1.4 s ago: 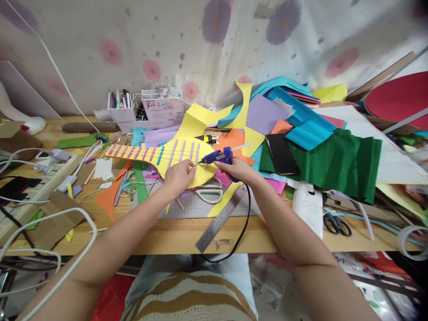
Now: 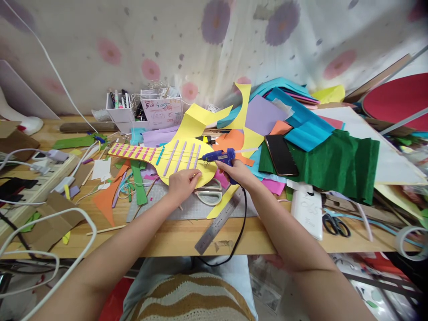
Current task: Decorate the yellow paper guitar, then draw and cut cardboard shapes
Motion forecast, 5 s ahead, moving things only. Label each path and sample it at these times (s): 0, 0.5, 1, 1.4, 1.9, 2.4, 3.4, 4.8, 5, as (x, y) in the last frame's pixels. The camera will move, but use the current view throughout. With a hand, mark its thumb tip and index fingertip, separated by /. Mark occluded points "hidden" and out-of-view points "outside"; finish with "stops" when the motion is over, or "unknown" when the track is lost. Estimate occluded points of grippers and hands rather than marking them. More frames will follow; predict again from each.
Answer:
blue hot glue gun: (222, 155) (232, 154) stops
left hand: (199, 174)/(200, 174) (196, 160)/(193, 166) (206, 148)/(210, 144) (197, 169)/(197, 151) (197, 168)/(199, 158) (197, 169)/(199, 158) (197, 170)/(199, 154) (186, 166)/(184, 170) (198, 171)/(190, 169)
right hand: (215, 161)/(222, 171) (224, 158)/(230, 159) (199, 160)/(200, 167) (208, 156)/(207, 167) (209, 159)/(212, 170) (209, 159)/(212, 169) (208, 158)/(208, 167) (229, 161)/(239, 160) unknown

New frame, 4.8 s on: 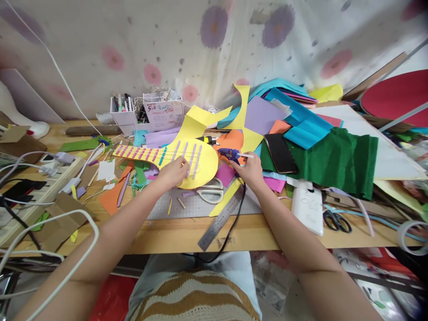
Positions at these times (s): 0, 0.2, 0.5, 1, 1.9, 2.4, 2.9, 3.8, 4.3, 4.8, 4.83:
blue hot glue gun: (231, 154) (231, 155) (232, 155) (227, 156) (221, 155) (219, 154) (218, 155) (218, 156) (220, 154) (244, 151) (244, 150)
left hand: (188, 165)/(187, 169) (200, 170)/(192, 168) (192, 167)/(191, 167) (193, 172)/(194, 173) (198, 174)/(196, 176) (196, 175)/(194, 173) (190, 172)/(190, 169) (188, 168)/(188, 166) stops

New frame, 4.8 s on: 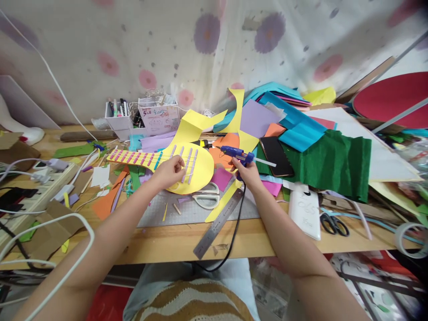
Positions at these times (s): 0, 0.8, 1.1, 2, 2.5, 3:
blue hot glue gun: (239, 154) (232, 161) stops
left hand: (184, 171)/(182, 169) (182, 169)/(178, 170) (182, 170)/(179, 171) (182, 169)/(178, 171) (178, 167)/(174, 166) (142, 159)/(135, 160)
right hand: (231, 159)/(231, 164) (226, 174)/(237, 176) (197, 160)/(205, 162) (193, 165)/(201, 162) stops

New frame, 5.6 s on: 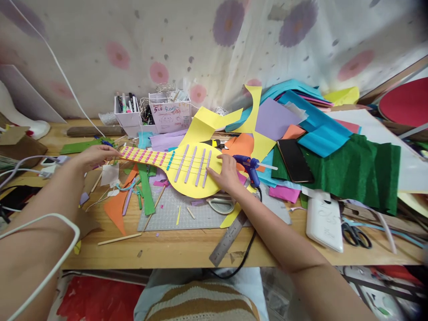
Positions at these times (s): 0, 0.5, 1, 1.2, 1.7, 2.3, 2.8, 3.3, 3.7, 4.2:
right hand: (208, 168)/(216, 159) (207, 171)/(218, 158) (208, 171)/(217, 158) (208, 171)/(217, 159) (208, 171)/(217, 158) (209, 168)/(217, 158) (208, 168)/(218, 158) (212, 165)/(213, 155) (208, 169)/(204, 159) (207, 169)/(205, 157)

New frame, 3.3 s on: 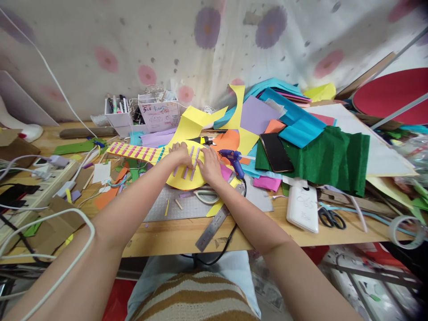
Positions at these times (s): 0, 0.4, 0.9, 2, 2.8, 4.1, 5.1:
left hand: (194, 169)/(185, 145) (193, 168)/(186, 145) (193, 169)/(186, 143) (194, 168)/(184, 137) (194, 171)/(184, 141) (165, 146)/(156, 137) (176, 161)/(172, 162)
right hand: (199, 160)/(200, 150) (195, 163)/(192, 154) (194, 163)/(193, 152) (194, 163)/(195, 148) (195, 162)/(195, 154) (192, 164)/(196, 148) (204, 160)/(203, 151)

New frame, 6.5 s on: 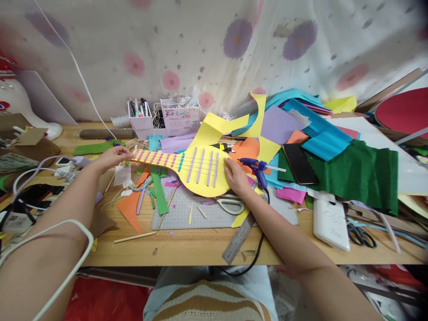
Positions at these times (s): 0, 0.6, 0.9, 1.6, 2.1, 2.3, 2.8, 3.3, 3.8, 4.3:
left hand: (140, 156)/(131, 156) (127, 174)/(123, 172) unknown
right hand: (226, 168)/(223, 160) (221, 169)/(224, 159) (216, 158)/(219, 147) (144, 186)/(144, 185) (139, 187)/(139, 185) (138, 189)/(140, 188) (140, 191)/(140, 191) (140, 191)/(140, 191) (137, 192)/(140, 191) (139, 191)/(138, 189)

